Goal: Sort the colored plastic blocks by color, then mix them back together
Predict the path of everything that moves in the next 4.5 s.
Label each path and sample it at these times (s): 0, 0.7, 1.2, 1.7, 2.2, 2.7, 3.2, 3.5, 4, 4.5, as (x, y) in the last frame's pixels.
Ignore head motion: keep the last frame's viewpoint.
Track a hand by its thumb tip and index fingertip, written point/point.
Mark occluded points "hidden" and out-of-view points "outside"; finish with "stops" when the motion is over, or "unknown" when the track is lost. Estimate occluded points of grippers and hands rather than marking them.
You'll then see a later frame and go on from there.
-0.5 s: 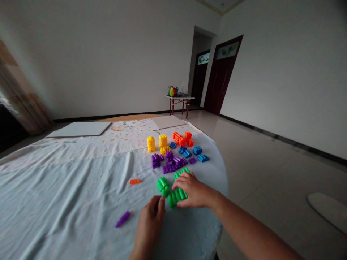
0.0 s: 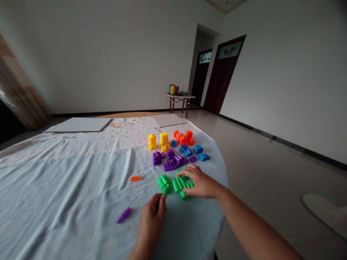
wide green block piece: (178, 184) (186, 189) stops
small green block piece: (200, 188) (200, 188) (200, 191) (202, 185) (182, 169) (180, 173) (180, 173) (180, 173) (180, 173) hidden
small green block piece: (195, 186) (195, 186) (195, 186) (195, 186) (195, 186) (195, 186) (195, 186) (197, 186) (201, 177) (185, 169)
single green block: (165, 191) (165, 191) (165, 191) (165, 191) (165, 191) (165, 191) (166, 189) (165, 188) (164, 183) (164, 180)
left hand: (167, 196)/(167, 204) (168, 197)/(168, 203) (168, 197)/(168, 202) (169, 197)/(168, 204) (168, 198)/(168, 205) (167, 197)/(167, 203) (168, 191)/(165, 188) (168, 189)/(165, 190) (166, 184)/(162, 186) (167, 182)/(163, 184)
right hand: (186, 190)/(177, 178) (197, 192)/(189, 174) (205, 199)/(197, 186) (205, 193)/(199, 182) (185, 175)/(176, 166) (188, 173)/(179, 163) (202, 188)/(193, 179) (203, 190)/(192, 181) (204, 183)/(195, 173) (187, 175)/(179, 166)

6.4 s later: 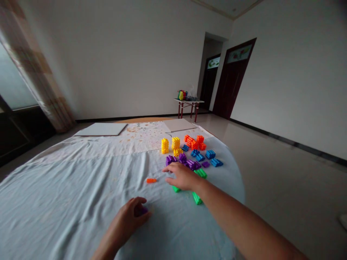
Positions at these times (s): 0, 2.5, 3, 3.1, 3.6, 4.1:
single orange block: (151, 181) (209, 141) (202, 134) (201, 134) (201, 133) hidden
single purple block: (143, 211) hidden hidden hidden (158, 188) (159, 187)
right hand: (167, 180)/(163, 172) (208, 144)/(207, 142) (201, 136)/(200, 136) (201, 136)/(200, 136) (199, 132)/(198, 133) (164, 191)/(161, 176)

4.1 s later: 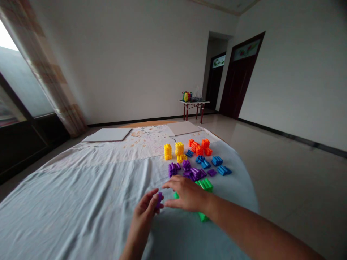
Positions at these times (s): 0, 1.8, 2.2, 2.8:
single purple block: (159, 201) (211, 172) hidden hidden
purple block piece: (196, 173) (196, 173) (196, 170) (188, 170)
right hand: (164, 208)/(161, 189) (211, 174)/(209, 169) (199, 173)/(191, 161) (188, 180)/(183, 170)

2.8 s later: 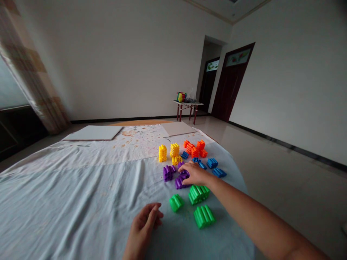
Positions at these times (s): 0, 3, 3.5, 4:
right hand: (184, 184)/(179, 173) (189, 172)/(191, 171) (189, 179)/(190, 171) (180, 167)/(178, 162)

